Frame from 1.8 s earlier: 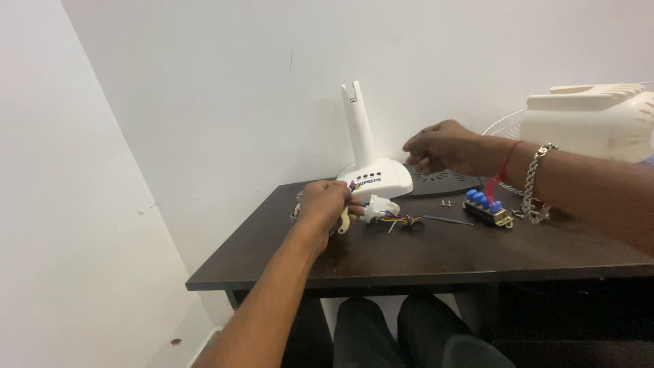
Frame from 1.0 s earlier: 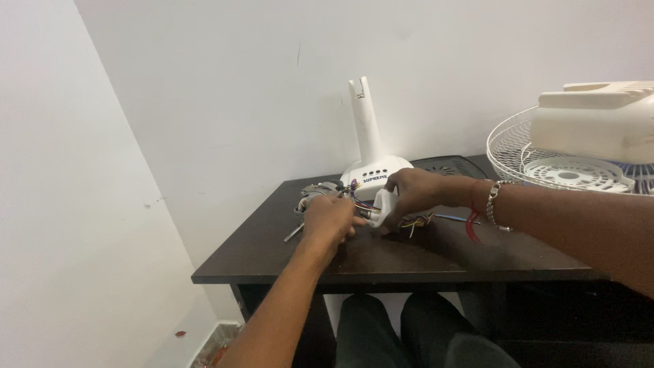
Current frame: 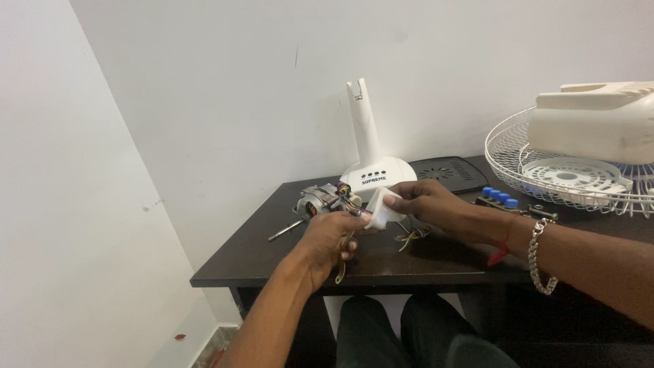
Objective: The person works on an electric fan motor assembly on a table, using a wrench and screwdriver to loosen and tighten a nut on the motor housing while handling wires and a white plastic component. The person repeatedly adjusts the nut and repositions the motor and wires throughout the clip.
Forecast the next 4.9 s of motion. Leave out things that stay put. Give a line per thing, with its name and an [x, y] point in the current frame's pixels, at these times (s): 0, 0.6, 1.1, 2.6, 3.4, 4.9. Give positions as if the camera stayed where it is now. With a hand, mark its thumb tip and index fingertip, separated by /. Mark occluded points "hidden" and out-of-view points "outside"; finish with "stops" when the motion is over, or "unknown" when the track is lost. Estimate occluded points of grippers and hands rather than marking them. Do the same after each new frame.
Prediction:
flat brass wrench-like link: [341, 269] [355, 265] [361, 259] [349, 259] [361, 202] [363, 209]
left hand: [367, 219]/[369, 228] [357, 195]/[369, 213] [365, 199]/[373, 216] [381, 224]/[380, 223] [343, 203]/[342, 198] [351, 217]/[343, 204]
right hand: [391, 200]/[385, 205] [407, 182]/[398, 201] [402, 181]/[407, 198] [401, 198]/[396, 203] stops

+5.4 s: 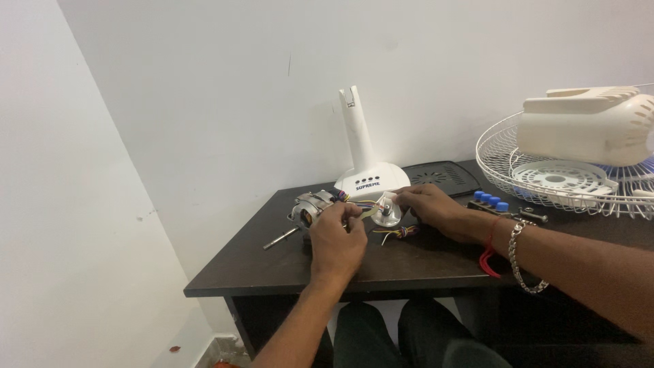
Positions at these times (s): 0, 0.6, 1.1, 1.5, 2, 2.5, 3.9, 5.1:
flat brass wrench-like link: [366, 214] [365, 217] [360, 244] [372, 248] [383, 247] stops
left hand: [357, 214]/[357, 209] [378, 220]/[362, 215] [377, 221]/[376, 224] [381, 225]/[377, 228] [387, 223]/[384, 225] stops
right hand: [397, 198]/[392, 208] [398, 199]/[390, 206] [394, 196]/[387, 201] [386, 197]/[379, 196] [386, 196]/[376, 196] [411, 172]/[406, 183] [382, 209]/[374, 182] [388, 214]/[370, 186]

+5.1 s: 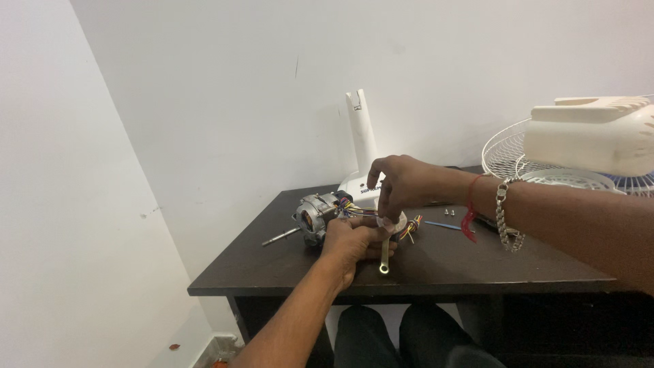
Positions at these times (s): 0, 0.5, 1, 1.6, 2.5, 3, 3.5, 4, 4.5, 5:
small blue screwdriver: [445, 226] [445, 226] [445, 226] [445, 226] [445, 226] [445, 226] [445, 226] [445, 226] [448, 227] [428, 207]
right hand: [394, 218]/[375, 190] [391, 222]/[384, 220] [389, 227]/[384, 222] [385, 221]/[380, 219] [391, 224]/[383, 220] [389, 225]/[382, 217] [386, 224]/[385, 223] [412, 185]/[419, 188] [444, 217]/[442, 213] [425, 197]/[429, 210]

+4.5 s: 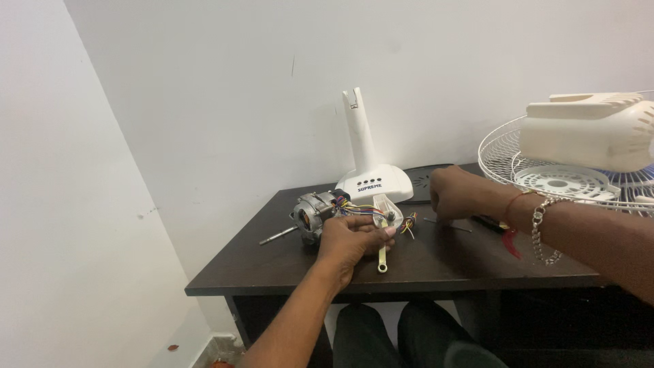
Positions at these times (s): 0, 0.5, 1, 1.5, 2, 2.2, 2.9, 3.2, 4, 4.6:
small blue screwdriver: [447, 224] [427, 204] [411, 203] [399, 198] [400, 191] [398, 194] [398, 202] hidden hidden hidden
right hand: [442, 215]/[440, 210] [423, 195]/[427, 208] [405, 207]/[400, 206] [397, 196]/[394, 186] [396, 200]/[389, 194] [392, 207]/[385, 202] [393, 212]/[383, 194] [388, 210]/[382, 204] [387, 213]/[388, 208] [388, 219]/[395, 218]

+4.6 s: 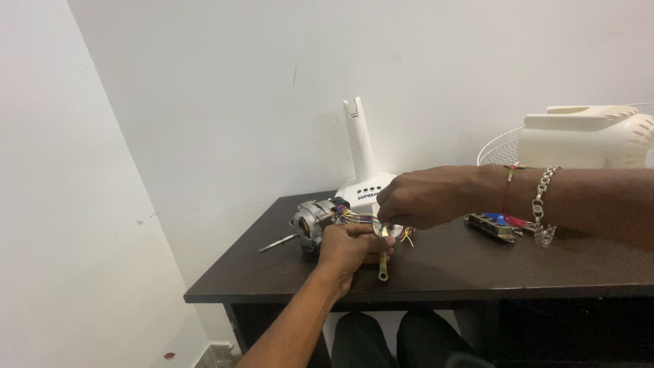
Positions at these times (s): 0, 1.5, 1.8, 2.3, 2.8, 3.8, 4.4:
right hand: [388, 226]/[395, 226] [392, 222]/[383, 224] [394, 216]/[374, 219] [390, 219]/[391, 214] [383, 223]/[391, 214] [387, 215]/[402, 219] [388, 216]/[407, 224]

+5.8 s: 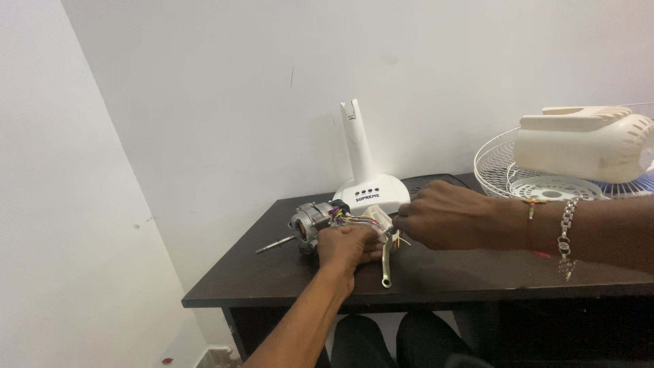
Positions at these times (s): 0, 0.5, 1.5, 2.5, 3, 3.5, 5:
left hand: [375, 230]/[378, 233] [382, 234]/[384, 233] [383, 236]/[381, 236] [380, 240]/[379, 239] [380, 239]/[379, 243] [385, 237]/[383, 236] [386, 241]/[374, 219]
right hand: [409, 226]/[414, 224] [410, 238]/[422, 242] [417, 239]/[422, 248] [412, 238]/[406, 224] [406, 240]/[401, 235] [410, 231]/[401, 227] [413, 223]/[424, 236]

